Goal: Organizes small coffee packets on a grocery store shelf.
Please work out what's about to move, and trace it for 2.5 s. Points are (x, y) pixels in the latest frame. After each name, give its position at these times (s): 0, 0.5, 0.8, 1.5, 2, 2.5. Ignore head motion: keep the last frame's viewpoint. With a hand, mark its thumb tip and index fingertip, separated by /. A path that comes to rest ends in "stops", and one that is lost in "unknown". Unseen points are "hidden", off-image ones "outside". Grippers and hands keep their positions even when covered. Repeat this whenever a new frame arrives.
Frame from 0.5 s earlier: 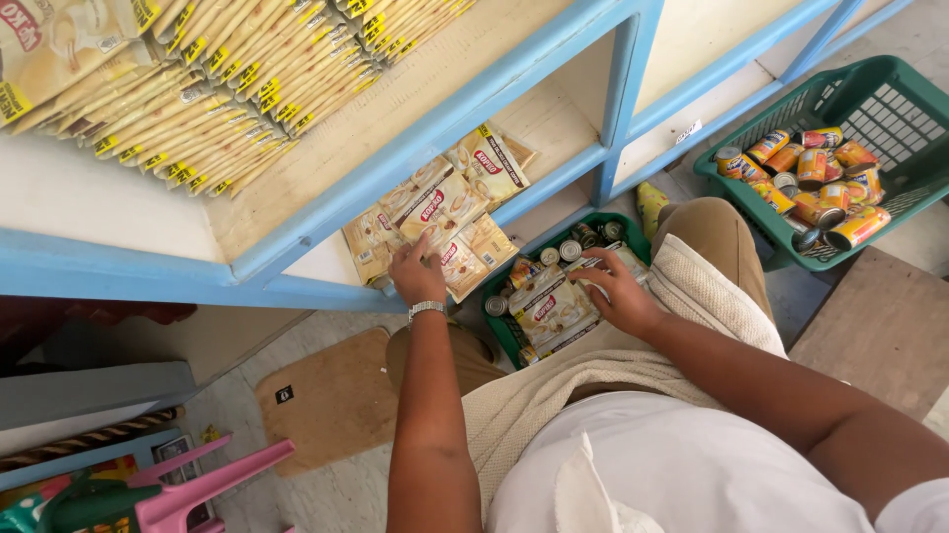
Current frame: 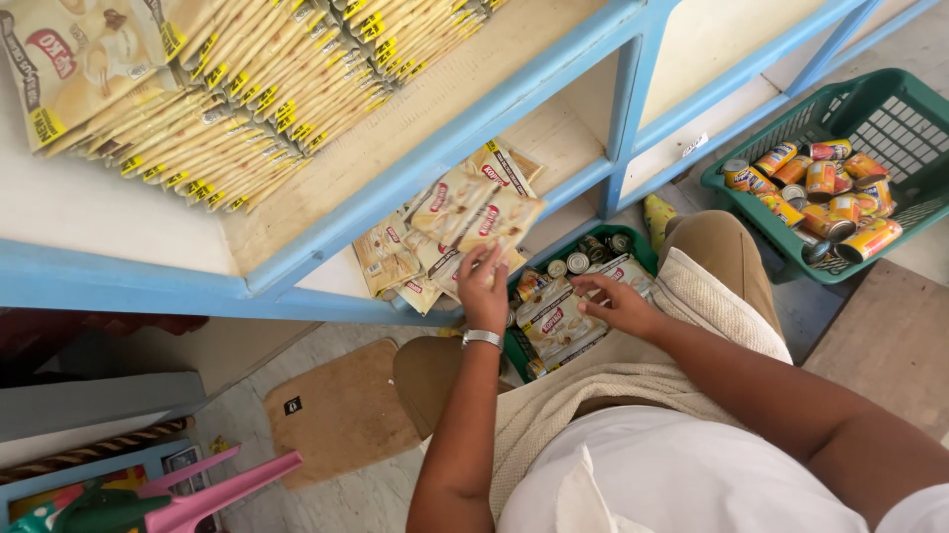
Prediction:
cream Kopiko twin coffee packet: (486, 241) (563, 236) (558, 267) (565, 300) (558, 310) (565, 312)
left hand: (504, 262)/(497, 246) (570, 303)/(558, 281) (515, 275)/(522, 263) (547, 324)/(539, 306) (540, 324)/(544, 318) (547, 332)/(543, 319)
right hand: (582, 304)/(573, 282) (604, 260)/(589, 254) (596, 281)/(581, 265) (591, 293)/(588, 284) (583, 303)/(576, 302) (585, 293)/(581, 292)

